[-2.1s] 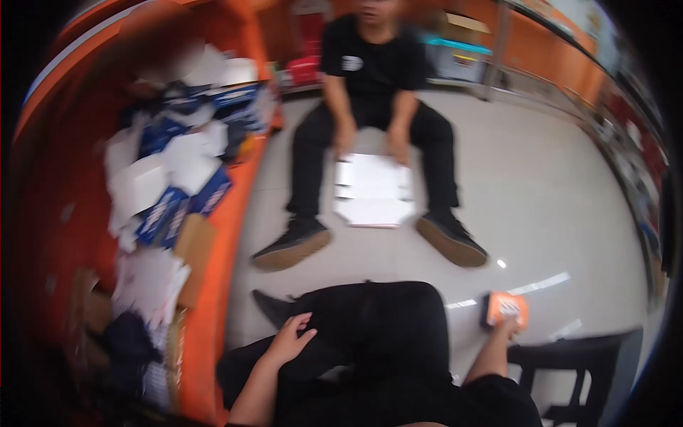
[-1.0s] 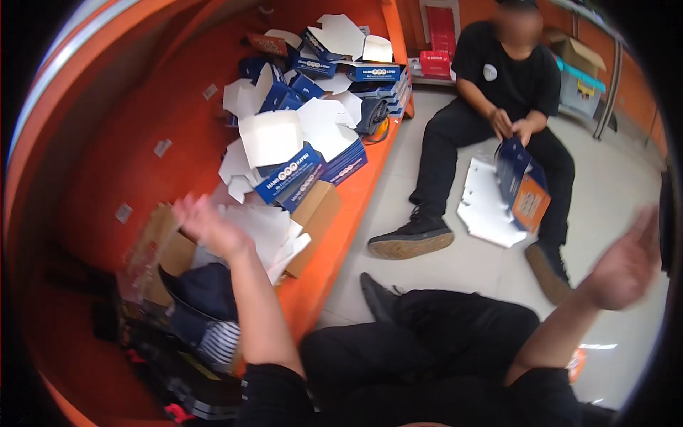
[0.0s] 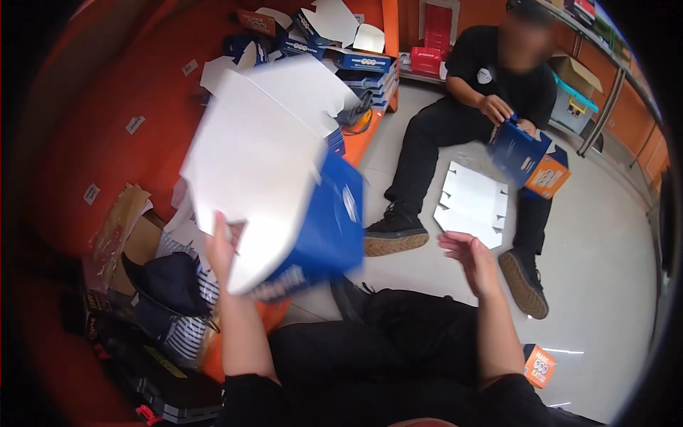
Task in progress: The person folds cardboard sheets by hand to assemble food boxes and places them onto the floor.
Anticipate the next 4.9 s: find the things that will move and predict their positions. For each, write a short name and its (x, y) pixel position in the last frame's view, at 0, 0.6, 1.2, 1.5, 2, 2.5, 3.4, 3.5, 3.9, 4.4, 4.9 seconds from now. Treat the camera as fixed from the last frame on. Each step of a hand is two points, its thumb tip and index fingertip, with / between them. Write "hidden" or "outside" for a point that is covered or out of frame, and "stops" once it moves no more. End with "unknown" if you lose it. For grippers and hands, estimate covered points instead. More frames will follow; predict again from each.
orange and blue food box: (283, 203) (384, 341) (404, 368) (403, 377) (411, 356) (405, 370) (405, 374) (404, 371) (406, 380) (407, 374) (341, 376)
left hand: (218, 212)/(225, 203) (330, 298)/(334, 295) (356, 393)/(361, 342) (372, 365)/(368, 337) (367, 335)/(370, 318) (370, 345)/(371, 336) (389, 359)/(395, 346) (393, 357)/(396, 343) (405, 361)/(403, 352) (389, 351)/(387, 324) (277, 351)/(284, 339)
right hand: (474, 238)/(449, 233) (465, 378)/(415, 305) (451, 336)/(433, 326) (451, 362)/(440, 349) (454, 326)/(446, 310) (448, 330)/(445, 321) (443, 346)/(437, 338) (446, 349)/(439, 342) (419, 360)/(423, 352) (445, 348)/(443, 327) (405, 357)/(392, 342)

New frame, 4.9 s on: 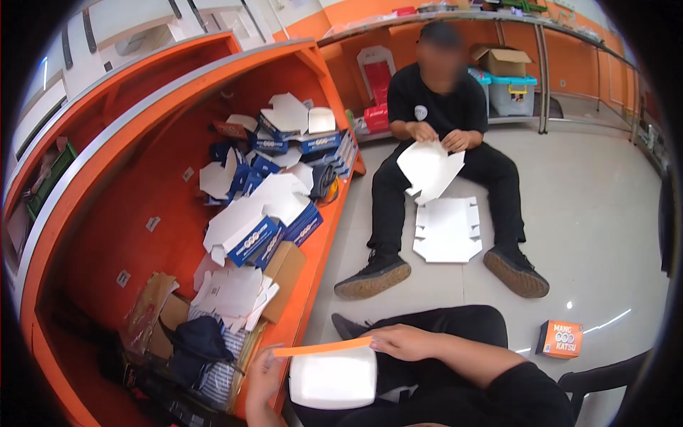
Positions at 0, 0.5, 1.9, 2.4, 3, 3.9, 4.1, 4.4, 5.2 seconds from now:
orange and blue food box: (331, 374) (303, 370) (294, 382) (291, 371) (294, 333) (295, 336) (298, 323) (333, 311) (329, 322)
left hand: (279, 358)/(282, 349) (277, 385)/(266, 373) (265, 401)/(257, 385) (273, 391)/(259, 377) (279, 347)/(267, 328) (313, 340)/(286, 328) (270, 340)/(263, 332) (313, 324)/(305, 314) (315, 343)/(306, 332)
right hand: (374, 345)/(364, 337) (338, 364)/(328, 343) (326, 379)/(321, 352) (329, 373)/(329, 350) (352, 347)/(358, 300) (337, 360)/(323, 316) (346, 336)/(360, 291) (369, 310)/(372, 274) (367, 314)/(365, 291)

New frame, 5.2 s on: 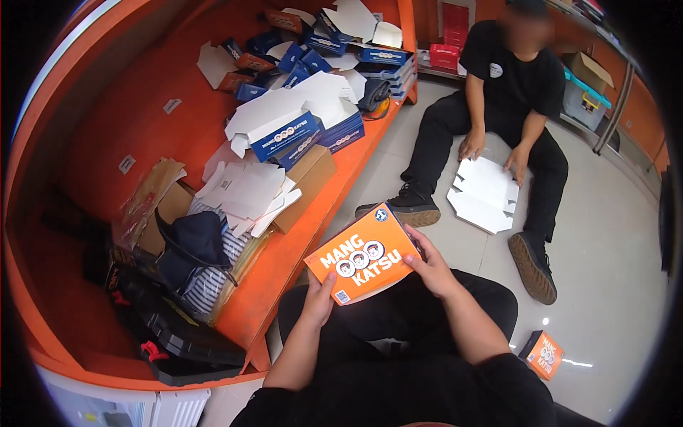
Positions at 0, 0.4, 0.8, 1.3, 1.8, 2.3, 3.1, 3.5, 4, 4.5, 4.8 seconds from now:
orange and blue food box: (363, 256) (437, 271) (583, 345) (560, 356) (563, 343) stops
orange and blue food box: (273, 126) (273, 126) (273, 126) (273, 126) (273, 126) (275, 128) (378, 221) (395, 235) (385, 250) (391, 239) (392, 242)
left hand: (330, 272)/(321, 256) (350, 284)/(363, 272) (364, 285)/(371, 278) (370, 285)/(372, 280) (330, 248)/(327, 228) (272, 155)/(270, 143) (351, 287)/(364, 280) (342, 248)/(340, 210) (346, 220)/(345, 205) (348, 225)/(344, 210) (350, 221)/(346, 206)
right hand: (403, 257)/(405, 228) (465, 271)/(473, 237) (595, 364)/(595, 356) (567, 385)/(562, 377) (534, 360)/(522, 362) (479, 277)/(482, 275) (426, 202)/(419, 198) (444, 197)/(434, 194) (457, 195)/(444, 188) (475, 228)/(440, 200) (463, 211)/(437, 200)

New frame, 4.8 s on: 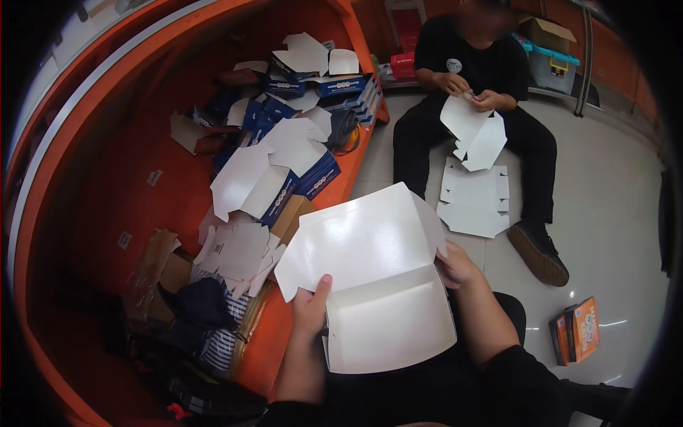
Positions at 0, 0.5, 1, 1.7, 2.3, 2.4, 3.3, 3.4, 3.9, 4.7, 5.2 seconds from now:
orange and blue food box: (376, 283) (372, 292) (353, 299) (303, 351) (300, 366) (301, 368) (312, 382) (312, 382) (320, 388) (312, 357) (309, 372)
left hand: (325, 276)/(321, 261) (262, 298)/(285, 265) (309, 296)/(312, 288) (247, 337)/(240, 325) (242, 361)/(238, 357) (243, 363)/(241, 361) (268, 371)/(268, 365) (271, 371)/(268, 363) (284, 373)/(275, 365) (274, 389)/(273, 371) (288, 384)/(268, 372)
right hand: (435, 244)/(408, 237) (410, 241)/(396, 244) (397, 271)/(385, 265) (574, 359)/outside (299, 316)/(292, 310) (300, 316)/(294, 316) (304, 347)/(306, 342) (302, 348)/(305, 343) (293, 363)/(285, 354) (347, 340)/(329, 336) (338, 358)/(326, 334)

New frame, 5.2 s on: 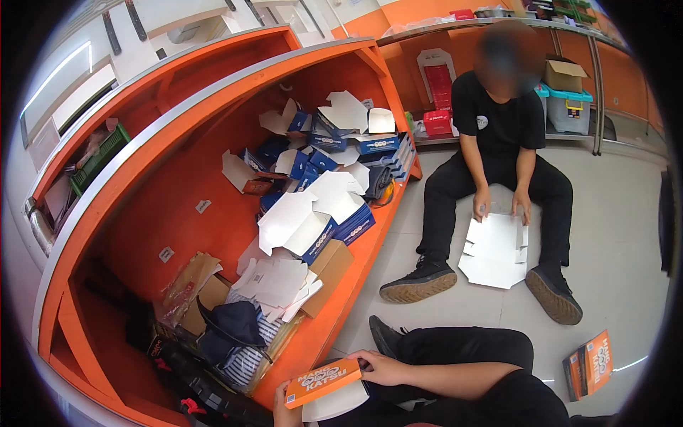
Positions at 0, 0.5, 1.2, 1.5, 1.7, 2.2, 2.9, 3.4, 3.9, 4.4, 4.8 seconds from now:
orange and blue food box: (328, 389) (323, 388) (323, 384) (324, 383) (326, 380) (326, 375) (317, 328) (292, 341) (296, 358) (342, 342) (367, 335)
left hand: (305, 397)/(289, 384) (299, 395)/(286, 381) (305, 403)/(291, 380) (298, 402)/(285, 381) (296, 397)/(283, 378) (294, 392)/(283, 373) (292, 355)/(282, 328) (285, 367)/(271, 347) (302, 364)/(299, 347) (360, 370)/(331, 334) (374, 366)/(363, 331)
right hand: (356, 377)/(349, 356) (353, 386)/(345, 359) (354, 385)/(348, 356) (352, 381)/(348, 353) (353, 382)/(349, 354) (356, 386)/(350, 352) (369, 359)/(370, 314) (343, 368)/(342, 333) (326, 375)/(315, 327) (360, 347)/(366, 317) (387, 336)/(395, 317)

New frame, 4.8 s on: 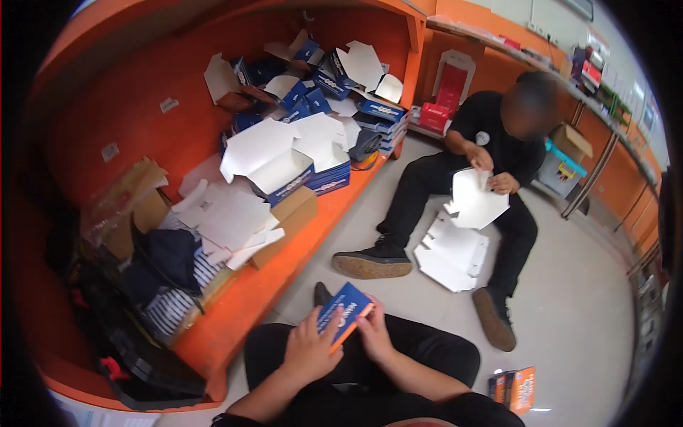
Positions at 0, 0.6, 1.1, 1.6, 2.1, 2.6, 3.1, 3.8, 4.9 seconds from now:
orange and blue food box: (498, 389) (498, 389) (498, 389) (498, 389) (498, 389) (498, 389) (498, 389) (523, 361) (495, 375)
orange and blue food box: (344, 315) (374, 328) (358, 354) (374, 329) (556, 337) (507, 408) (476, 418) (502, 396) (502, 396)
orange and blue food box: (269, 161) (269, 161) (269, 161) (269, 161) (269, 161) (271, 162) (286, 165) (383, 246) (354, 309)
left hand: (340, 349)/(339, 309) (340, 342)/(342, 309) (326, 335)/(327, 313) (336, 325)/(337, 317) (291, 248)/(290, 235) (273, 206)/(274, 184) (280, 207)/(277, 198) (343, 309)/(354, 305) (302, 293)/(308, 284)
right hand: (354, 317)/(364, 296) (386, 324)/(384, 305) (373, 362)/(366, 328) (387, 323)/(388, 298) (563, 352)/(556, 350) (504, 418)/(500, 417) outside/(467, 426) (502, 361)/(508, 357) (405, 275)/(404, 269)

